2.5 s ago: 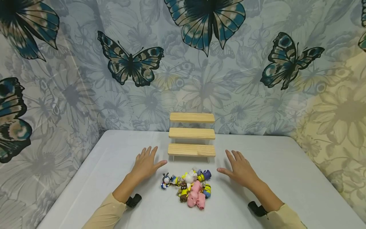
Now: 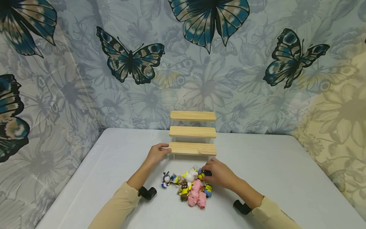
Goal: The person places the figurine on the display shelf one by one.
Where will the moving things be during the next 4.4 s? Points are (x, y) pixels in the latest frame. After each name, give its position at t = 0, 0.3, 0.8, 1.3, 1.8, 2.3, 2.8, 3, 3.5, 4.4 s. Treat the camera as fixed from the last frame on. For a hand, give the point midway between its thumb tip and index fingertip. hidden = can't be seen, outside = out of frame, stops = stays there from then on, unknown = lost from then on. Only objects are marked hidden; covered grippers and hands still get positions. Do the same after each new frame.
yellow minion figurine with purple cape: (204, 175) (204, 175) (205, 175) (206, 175) (206, 170) (203, 157) (192, 148) (186, 146) (179, 147) (176, 145)
right hand: (208, 177) (208, 177) (209, 178) (212, 174) (214, 169) (211, 155) (199, 144) (194, 142) (185, 144) (183, 141)

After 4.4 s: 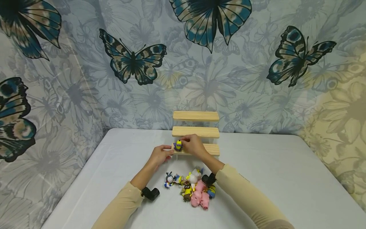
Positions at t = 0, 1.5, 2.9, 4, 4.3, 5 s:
right hand: (185, 141) (199, 147) (212, 186) (216, 192) stops

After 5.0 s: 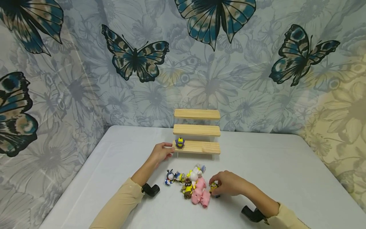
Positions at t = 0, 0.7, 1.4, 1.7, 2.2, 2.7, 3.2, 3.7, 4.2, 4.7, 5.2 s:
yellow minion figurine in blue overalls: (215, 189) (217, 190) (217, 187) (219, 179) (216, 163) (209, 153) (202, 147) (197, 144) (191, 143) stops
right hand: (216, 192) (217, 192) (218, 188) (220, 179) (219, 162) (213, 151) (205, 146) (199, 142) (193, 143) stops

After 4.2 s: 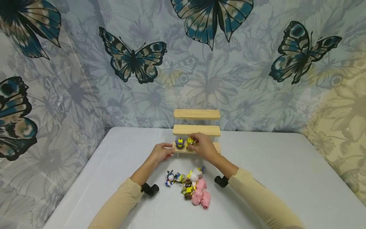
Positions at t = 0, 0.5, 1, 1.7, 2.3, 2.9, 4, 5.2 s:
white and yellow long-eared figurine: (195, 176) (195, 176) (195, 176) (195, 176) (195, 176) (195, 176) (195, 176) (187, 174)
right hand: (193, 143) (192, 143) (192, 143) (198, 141) (208, 144) (205, 165) (197, 179) (196, 177)

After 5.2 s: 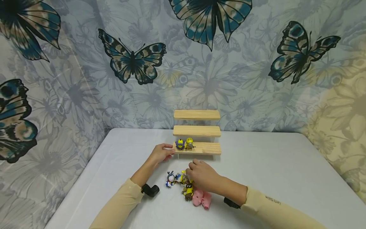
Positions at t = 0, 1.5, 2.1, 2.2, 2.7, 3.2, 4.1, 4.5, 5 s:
white and yellow long-eared figurine: (188, 174) (190, 173) (194, 170) (195, 170) (200, 162) (203, 154) (205, 145) (204, 143) (202, 143)
right hand: (196, 178) (196, 174) (199, 170) (200, 170) (207, 160) (211, 152) (214, 140) (213, 139) (210, 138)

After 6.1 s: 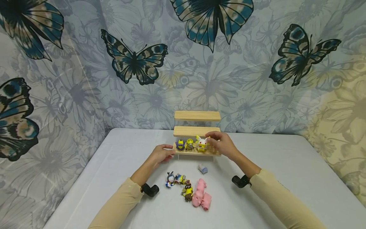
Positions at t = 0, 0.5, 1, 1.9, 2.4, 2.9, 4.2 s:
right hand: (212, 138) (218, 132) (217, 142) (207, 169) (206, 172) (207, 172) (210, 173)

